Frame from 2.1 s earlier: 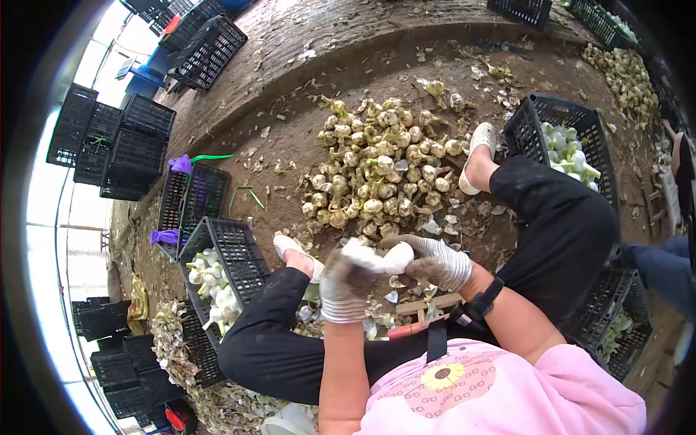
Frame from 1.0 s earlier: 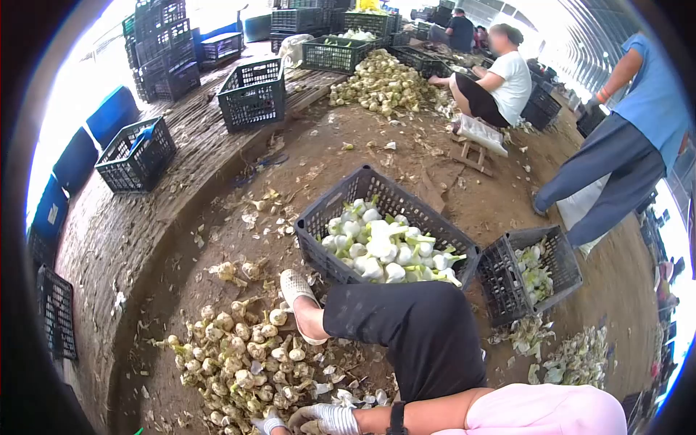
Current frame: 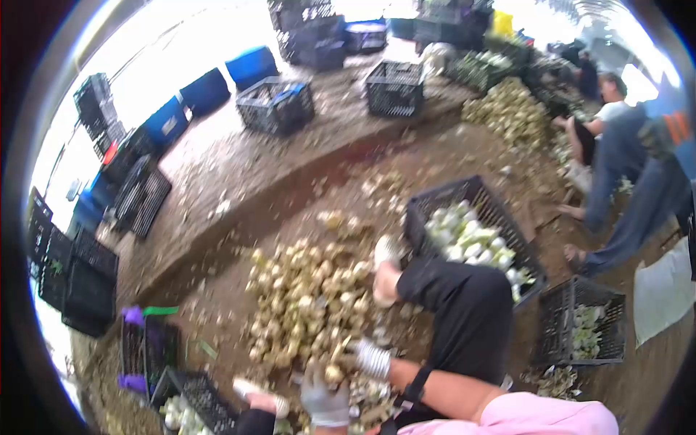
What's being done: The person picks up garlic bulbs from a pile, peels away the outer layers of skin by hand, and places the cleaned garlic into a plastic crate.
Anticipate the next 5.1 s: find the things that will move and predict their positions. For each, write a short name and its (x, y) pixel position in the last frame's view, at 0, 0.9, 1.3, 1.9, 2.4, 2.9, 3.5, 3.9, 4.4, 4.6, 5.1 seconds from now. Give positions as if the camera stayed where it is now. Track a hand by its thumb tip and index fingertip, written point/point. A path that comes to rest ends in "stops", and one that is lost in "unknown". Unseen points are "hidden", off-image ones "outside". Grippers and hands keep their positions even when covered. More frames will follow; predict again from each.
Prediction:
garlic bulb: (334, 372) (327, 368) (286, 382) (321, 376) (325, 365) (390, 282) hidden hidden hidden hidden hidden
garlic bulb: hidden hidden hidden hidden hidden hidden hidden (328, 323) (339, 370) (338, 373) (318, 385)
left hand: (341, 378)/(321, 364) (323, 364)/(324, 355) (259, 389)/(273, 363) (311, 383)/(307, 380) (278, 388)/(277, 384) (326, 390)/(314, 380) (315, 310)/(296, 301) (335, 330)/(316, 313) (346, 377)/(325, 364) (342, 379)/(328, 365) (302, 378)/(312, 370)
right hand: (338, 359)/(332, 352) (332, 372)/(328, 365) (337, 385)/(324, 369) (324, 389)/(318, 371) (335, 376)/(319, 364) (376, 309)/(366, 293) (334, 345)/(327, 339) (338, 337)/(342, 321) (335, 354)/(335, 350) (339, 356)/(335, 354) (335, 377)/(328, 368)

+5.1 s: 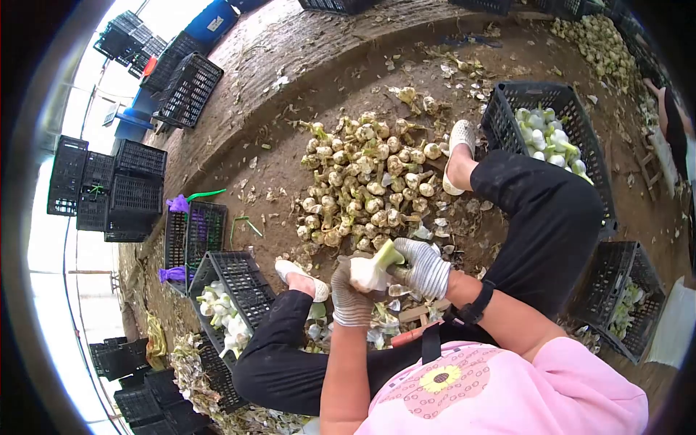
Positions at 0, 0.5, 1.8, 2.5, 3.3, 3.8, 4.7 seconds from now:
garlic bulb: (368, 273) (383, 261) (385, 272) (384, 284) (231, 307) hidden hidden
garlic bulb: hidden hidden hidden hidden hidden (344, 201) (369, 265)
left hand: (351, 261)/(364, 253) (353, 258)/(367, 246) (306, 276)/(315, 277) (347, 286)/(335, 273) (232, 309)/(241, 292) (354, 198)/(345, 204) (374, 264)/(362, 261)
right hand: (389, 266)/(383, 253) (405, 235)/(399, 230) (400, 240)/(373, 265) (391, 250)/(369, 279) (375, 261)/(369, 261) (384, 239)/(377, 241) (383, 261)/(376, 250)

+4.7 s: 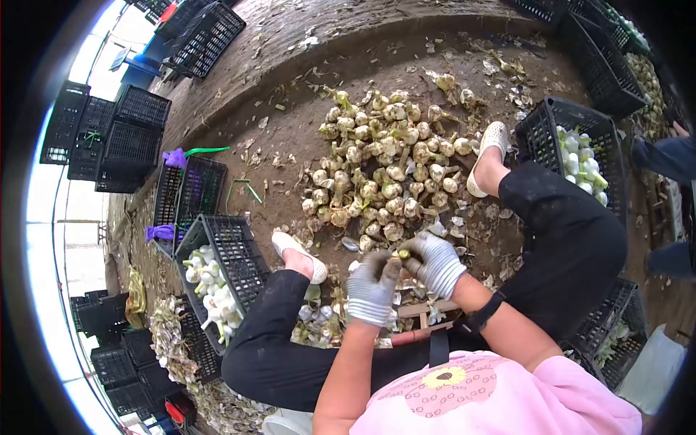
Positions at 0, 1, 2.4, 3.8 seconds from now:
garlic bulb: (394, 263) (353, 299) (339, 315) (339, 304)
left hand: (401, 265)/(385, 258) (358, 326)/(334, 310) (329, 328)/(318, 323) (347, 314)/(329, 289)
right hand: (408, 260)/(403, 248) (377, 286)/(368, 274) (344, 329)/(335, 302) (381, 301)/(370, 296)

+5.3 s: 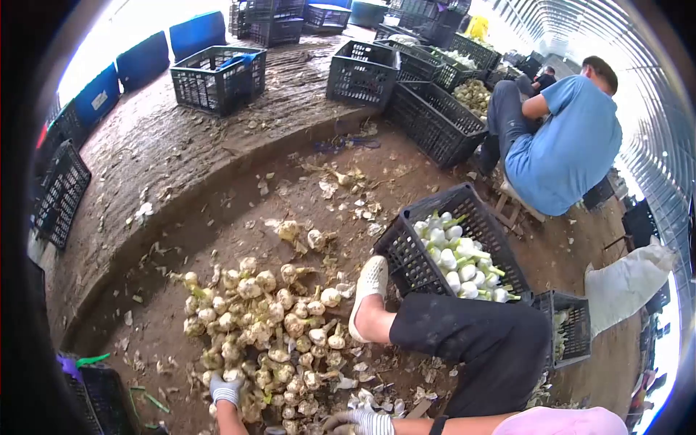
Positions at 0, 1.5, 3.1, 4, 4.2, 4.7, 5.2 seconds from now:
garlic bulb: (229, 375) outside outside outside outside outside outside
left hand: (241, 378)/(225, 369) outside outside outside outside outside outside
right hand: (333, 432)/(324, 428) outside outside outside outside outside outside

